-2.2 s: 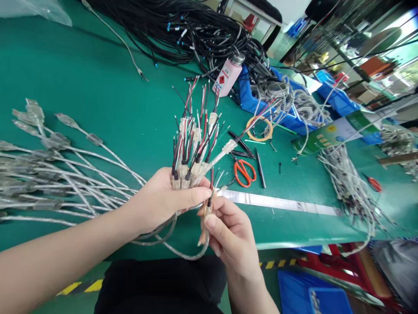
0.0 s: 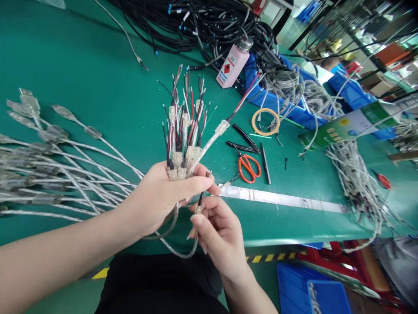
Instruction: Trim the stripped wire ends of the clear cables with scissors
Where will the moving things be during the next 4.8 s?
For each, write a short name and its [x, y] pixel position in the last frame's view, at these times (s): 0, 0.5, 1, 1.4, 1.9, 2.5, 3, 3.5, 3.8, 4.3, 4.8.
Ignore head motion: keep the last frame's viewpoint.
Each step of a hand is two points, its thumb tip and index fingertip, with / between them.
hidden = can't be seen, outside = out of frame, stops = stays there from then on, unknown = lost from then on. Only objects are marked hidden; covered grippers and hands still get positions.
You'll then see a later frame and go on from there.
bundle of clear cables: [180, 166] [178, 166] [176, 167] [178, 166] [179, 168] [181, 167] [185, 168] [186, 171] stops
orange-handled scissors: [246, 166] [246, 166] [246, 166] [246, 166] [246, 166] [244, 167] [265, 181] [249, 212] [251, 215] [255, 216] [255, 209]
left hand: [214, 179]/[208, 181] [211, 177]/[204, 178] [210, 175]/[206, 181] [207, 178]/[204, 180] [211, 178]/[207, 181] [213, 182]/[210, 188] [216, 188]/[214, 192] [220, 193]/[213, 194] [221, 195]/[214, 196] stops
right hand: [193, 214]/[195, 214] [190, 213]/[190, 212] [190, 213]/[186, 211] [190, 213]/[188, 212] [229, 187]/[226, 184] [246, 170]/[253, 164] [251, 191]/[245, 182] [236, 227]/[243, 225] [237, 226]/[251, 229] [238, 224]/[253, 237] [234, 225]/[254, 232]

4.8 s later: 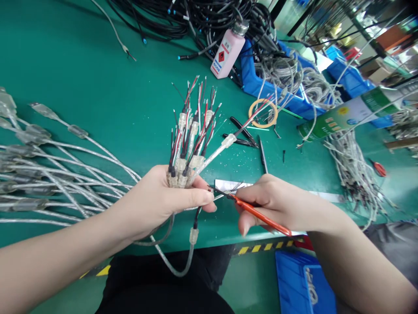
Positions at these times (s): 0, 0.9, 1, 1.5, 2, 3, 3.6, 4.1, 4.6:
bundle of clear cables: [181, 172] [162, 145] [162, 146] [166, 152] [179, 164] [168, 154] [156, 150] stops
orange-handled scissors: [250, 209] [241, 148] [242, 146] [230, 160] [253, 157] [230, 171] [212, 181] [208, 184] [205, 186]
left hand: [216, 195]/[210, 197] [190, 150]/[183, 160] [192, 149]/[185, 159] [206, 157]/[194, 163] [215, 181]/[207, 180] [206, 160]/[195, 164] [194, 156]/[185, 162] [195, 155]/[192, 164] [192, 155]/[189, 165]
right hand: [230, 224]/[251, 229] [222, 138]/[209, 152] [221, 146]/[210, 150] [197, 172]/[203, 169] [211, 165]/[217, 167] [196, 179]/[194, 180] [182, 193]/[189, 195] [178, 202]/[187, 201] [177, 205]/[190, 205]

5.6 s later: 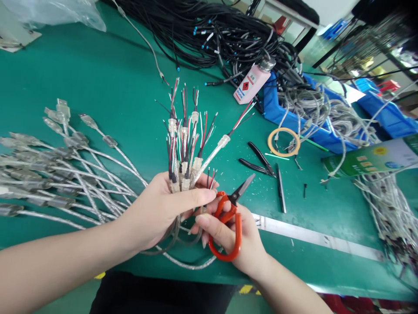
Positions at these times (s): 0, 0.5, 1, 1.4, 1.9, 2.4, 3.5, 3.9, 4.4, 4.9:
bundle of clear cables: [183, 177] [189, 185] [191, 187] [187, 186] [190, 185] [190, 185] [190, 187] [192, 187] [190, 187] [185, 178]
orange-handled scissors: [229, 217] [249, 202] [252, 202] [243, 176] [245, 168] stops
left hand: [218, 191]/[215, 191] [222, 206]/[213, 208] [224, 205]/[215, 213] [222, 201]/[212, 206] [225, 200]/[215, 205] [223, 199]/[214, 205] [222, 206]/[210, 208] [224, 203]/[216, 208] [225, 202]/[216, 208] [216, 182]/[209, 188]
right hand: [194, 218]/[200, 225] [223, 197]/[222, 194] [223, 194]/[224, 203] [232, 175]/[233, 171] [236, 188]/[231, 180] [229, 191]/[231, 193] [223, 204]/[228, 199] [232, 195]/[236, 201] [231, 194]/[237, 202] [231, 197]/[234, 198]

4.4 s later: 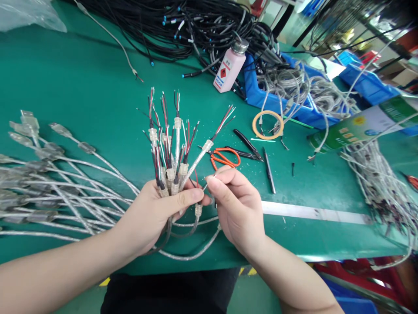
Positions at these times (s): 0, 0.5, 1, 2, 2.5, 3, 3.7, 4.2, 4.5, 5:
bundle of clear cables: [170, 181] [164, 173] [163, 178] [168, 179] [174, 187] [166, 184] [175, 199] [169, 191] [171, 193] [163, 185]
left hand: [206, 190]/[198, 198] [195, 173]/[189, 179] [203, 186]/[192, 186] [202, 187]/[198, 190] [205, 194]/[202, 200] [203, 188]/[197, 196] [207, 209]/[204, 219] [205, 195]/[204, 201] [204, 197]/[206, 204] [197, 185]/[193, 191]
right hand: [210, 182]/[214, 188] [210, 185]/[212, 185] [213, 180]/[217, 179] [203, 190]/[205, 184] [212, 181]/[211, 184] [206, 189]/[206, 183] [266, 154]/[268, 164] [206, 190]/[208, 190] [210, 186]/[210, 188] [213, 180]/[214, 182]

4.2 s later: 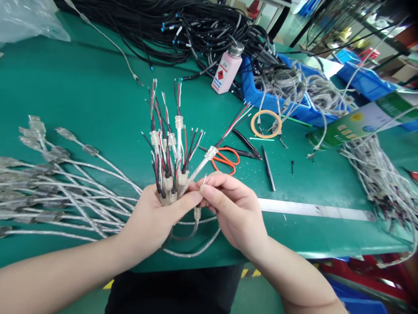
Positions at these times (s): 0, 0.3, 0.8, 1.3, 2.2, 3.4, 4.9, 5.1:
bundle of clear cables: [170, 188] [172, 191] [164, 183] [153, 176] [153, 177] [154, 175] [171, 184] [172, 184]
left hand: [205, 191]/[204, 198] [204, 194]/[206, 200] [197, 182]/[194, 189] [191, 171]/[190, 173] [191, 180]/[184, 181] [190, 178]/[190, 186] [204, 195]/[194, 199] [204, 195]/[194, 200]
right hand: [205, 187]/[207, 186] [209, 183]/[209, 185] [212, 177]/[213, 179] [198, 193]/[198, 192] [184, 208]/[190, 207] [176, 221]/[188, 215] [206, 190]/[210, 186] [207, 187]/[212, 189]

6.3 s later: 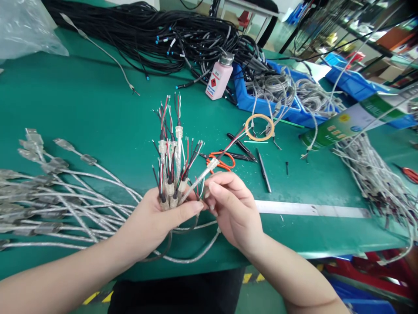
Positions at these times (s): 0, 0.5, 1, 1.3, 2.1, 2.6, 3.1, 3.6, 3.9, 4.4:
left hand: [202, 202]/[194, 207] [203, 202]/[194, 203] [205, 206]/[196, 212] [207, 208]/[191, 214] [203, 200]/[198, 205] [201, 200]/[196, 206] [201, 199]/[197, 208] [209, 213]/[202, 220] [203, 205]/[195, 210] [203, 203]/[194, 202]
right hand: [212, 184]/[212, 187] [239, 168]/[236, 172] [207, 192]/[210, 191] [210, 191]/[213, 192] [252, 160]/[244, 164] [212, 188]/[207, 180] [208, 188]/[209, 191] [228, 174]/[228, 179] [261, 162]/[252, 163] [214, 181]/[207, 179]

